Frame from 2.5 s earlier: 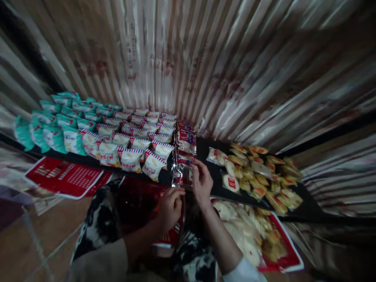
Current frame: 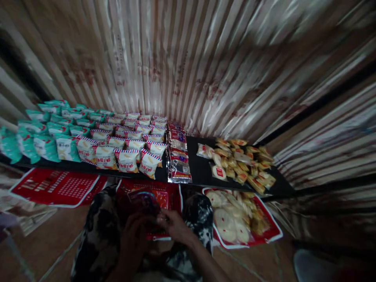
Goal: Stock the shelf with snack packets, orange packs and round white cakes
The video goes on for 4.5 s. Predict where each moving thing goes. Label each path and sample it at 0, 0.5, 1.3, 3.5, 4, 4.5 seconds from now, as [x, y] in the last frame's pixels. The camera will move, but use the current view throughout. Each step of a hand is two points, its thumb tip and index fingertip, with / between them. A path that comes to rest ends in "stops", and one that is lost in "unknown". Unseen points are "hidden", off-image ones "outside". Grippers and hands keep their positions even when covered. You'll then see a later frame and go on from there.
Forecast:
red and silver snack packet: [147, 207] [183, 186] [183, 154] [180, 161] stops
left hand: [141, 224]/[148, 219] [170, 204]/[173, 194] [180, 164]/[179, 155] [140, 214]/[144, 217] [146, 205]/[148, 203] [145, 198]/[148, 191]
right hand: [157, 221]/[160, 225] [187, 193]/[185, 183] [190, 154]/[193, 149] [147, 217]/[142, 211] [146, 207]/[144, 203] unknown

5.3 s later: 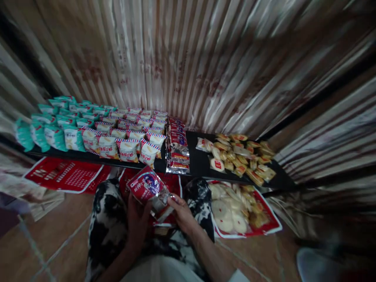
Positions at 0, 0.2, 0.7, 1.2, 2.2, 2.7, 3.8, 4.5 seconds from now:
red and silver snack packet: [152, 193] [156, 191] [176, 177] [184, 155] [180, 151] [179, 152] stops
left hand: [148, 201]/[138, 191] [156, 201]/[150, 196] [171, 185]/[166, 171] [178, 160]/[180, 148] [187, 153]/[186, 146] stops
right hand: [168, 198]/[164, 196] [172, 197]/[168, 196] [187, 181]/[183, 181] [192, 156]/[190, 156] [186, 156]/[187, 150] [191, 150]/[188, 147] [190, 149]/[186, 145] [191, 152]/[189, 149]

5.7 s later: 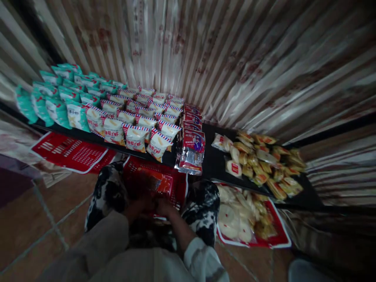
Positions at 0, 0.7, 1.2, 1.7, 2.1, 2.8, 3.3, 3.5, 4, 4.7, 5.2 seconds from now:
red and silver snack packet: hidden hidden [163, 197] [191, 188] [225, 156] [210, 114] [200, 116] [197, 121] [196, 122] stops
left hand: [154, 204]/[154, 203] [151, 205]/[150, 204] [160, 179]/[163, 182] [190, 165]/[200, 150] [199, 172]/[211, 161] [205, 153]/[211, 143] [201, 154]/[204, 146] [200, 153]/[204, 146] [200, 155]/[206, 150] [200, 154]/[203, 149] [199, 153]/[202, 149]
right hand: [155, 211]/[152, 207] [152, 203]/[153, 206] [170, 204]/[164, 195] [198, 190]/[192, 188] [231, 162]/[228, 165] [217, 115]/[217, 117] [208, 115]/[206, 118] [205, 119]/[203, 119] [205, 123]/[204, 122] [206, 129]/[204, 127] [205, 132]/[203, 129]

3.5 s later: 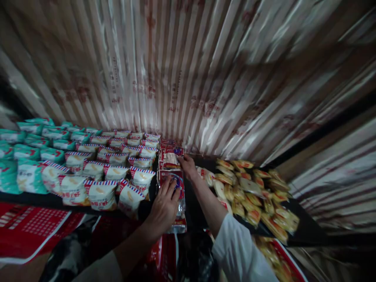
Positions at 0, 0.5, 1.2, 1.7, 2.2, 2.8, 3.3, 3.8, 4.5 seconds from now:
left hand: [177, 200]/[181, 190] [177, 202]/[183, 194] [177, 200]/[180, 193] [177, 200]/[180, 193] [176, 203]/[180, 193] [129, 268]/[135, 258] [126, 272]/[128, 275] [126, 270]/[129, 278] [135, 268]/[138, 266]
right hand: [178, 156]/[177, 156] [179, 161]/[178, 159] [180, 168]/[179, 165] [181, 170]/[179, 166] [185, 179]/[182, 171] [134, 257]/[129, 248] outside outside [137, 280]/outside

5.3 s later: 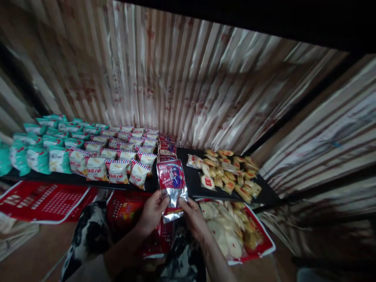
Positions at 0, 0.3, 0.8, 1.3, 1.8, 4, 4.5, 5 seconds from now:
red and silver snack packet: [173, 189] [184, 171] [182, 139] [174, 141] [170, 146] stops
right hand: [180, 199]/[175, 196] [189, 178]/[187, 178] [185, 141]/[186, 141] [178, 142]/[178, 143] [174, 147]/[174, 148] unknown

